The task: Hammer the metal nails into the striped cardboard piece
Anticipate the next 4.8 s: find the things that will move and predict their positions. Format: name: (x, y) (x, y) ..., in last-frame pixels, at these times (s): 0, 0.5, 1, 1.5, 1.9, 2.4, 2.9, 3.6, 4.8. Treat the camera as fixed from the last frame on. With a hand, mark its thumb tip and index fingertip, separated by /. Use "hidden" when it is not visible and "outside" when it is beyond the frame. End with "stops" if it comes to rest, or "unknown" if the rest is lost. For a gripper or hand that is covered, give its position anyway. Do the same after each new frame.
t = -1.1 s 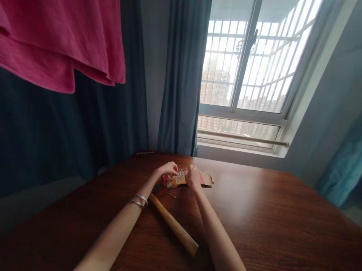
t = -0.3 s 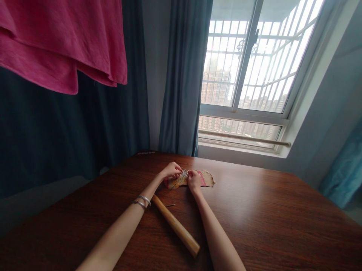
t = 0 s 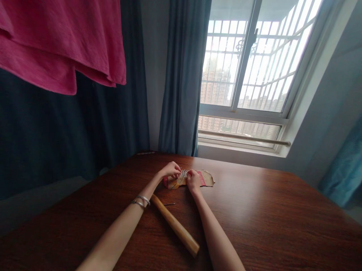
silver metal nail: hidden hidden (182, 191) (181, 198) stops
left hand: (182, 174)/(181, 175) (173, 191)/(172, 190) (173, 194)/(169, 191) (181, 173)/(183, 174) (181, 174)/(183, 175) (184, 172)/(182, 175) (170, 192)/(169, 190) (185, 175)/(185, 175) unknown
right hand: (190, 174)/(187, 174) (183, 174)/(185, 176) (183, 197)/(185, 193) (188, 175)/(186, 173) (190, 175)/(188, 176) (189, 174)/(187, 172) (183, 197)/(183, 192) (188, 175)/(185, 175) (180, 204)/(185, 202)

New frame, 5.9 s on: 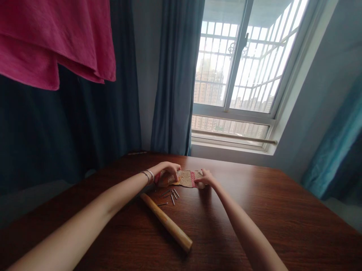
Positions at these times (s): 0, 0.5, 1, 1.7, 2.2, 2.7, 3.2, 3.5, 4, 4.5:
striped cardboard piece: (182, 178) (184, 176) (205, 174) (214, 192) (212, 193) stops
right hand: (195, 182)/(200, 171) (197, 178)/(204, 167) (218, 170)/(217, 169) (230, 188)/(229, 184) (227, 189)/(229, 187) (226, 191)/(229, 186) (226, 190)/(230, 184) (224, 188)/(224, 181) (217, 216)/(209, 210) (215, 224)/(207, 220)

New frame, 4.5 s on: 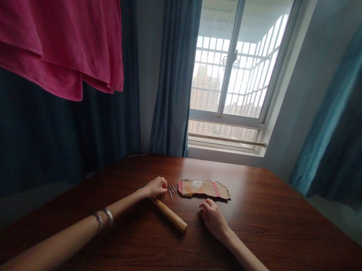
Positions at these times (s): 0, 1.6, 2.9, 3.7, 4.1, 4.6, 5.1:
wooden-handled hammer: (166, 211) (165, 210) (222, 202) (227, 186) (222, 189) (215, 191) (215, 193)
left hand: (165, 190)/(165, 191) (195, 181)/(194, 181) (194, 177)/(194, 178) (196, 180)/(196, 180) stops
right hand: (206, 211)/(199, 208) (173, 217)/(174, 211) (229, 225)/(228, 230) (222, 190)/(224, 190) (219, 191)/(219, 192) (217, 193)/(215, 196) (216, 194)/(213, 191)

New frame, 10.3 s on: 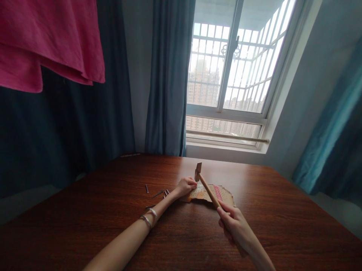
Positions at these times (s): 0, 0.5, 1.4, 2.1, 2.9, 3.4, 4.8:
wooden-handled hammer: (214, 199) (214, 199) (214, 200) (213, 200) (214, 199) (214, 200) (243, 202)
left hand: (197, 186)/(198, 188) (197, 186)/(198, 188) (197, 186)/(198, 187) (197, 186)/(198, 188) (197, 186)/(198, 188) (197, 186)/(198, 188) (200, 199)/(199, 187)
right hand: (218, 207)/(213, 200) (218, 207)/(214, 200) (218, 207)/(214, 200) (219, 207)/(214, 200) (219, 207)/(214, 200) (219, 207)/(214, 200) (244, 207)/(247, 205)

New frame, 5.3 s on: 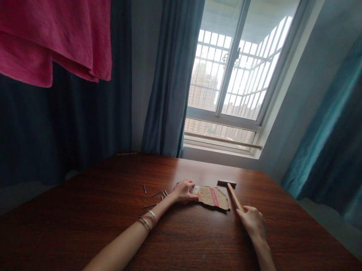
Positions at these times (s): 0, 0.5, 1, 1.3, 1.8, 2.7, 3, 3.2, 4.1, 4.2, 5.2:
grey metal nail: (144, 188) (144, 188) (144, 188) (144, 188) (144, 188) (144, 188) (144, 188) (144, 188) (147, 185) (156, 181) (196, 190)
left hand: (198, 201)/(196, 189) (198, 200)/(197, 188) (198, 200)/(196, 189) (198, 200)/(196, 189) (199, 198)/(196, 187) (194, 192)/(193, 185) (161, 178)/(157, 182) (147, 182)/(141, 184) (150, 184)/(148, 184) (157, 181)/(156, 182) (199, 189)/(197, 192)
right hand: (239, 209)/(242, 208) (239, 210)/(241, 210) (239, 213)/(241, 214) (237, 201)/(239, 195) (208, 189)/(207, 187) (209, 191)/(207, 189) (209, 191)/(208, 189) (209, 191)/(208, 189) (209, 191)/(208, 189) (209, 191)/(208, 189) (199, 193)/(196, 191)

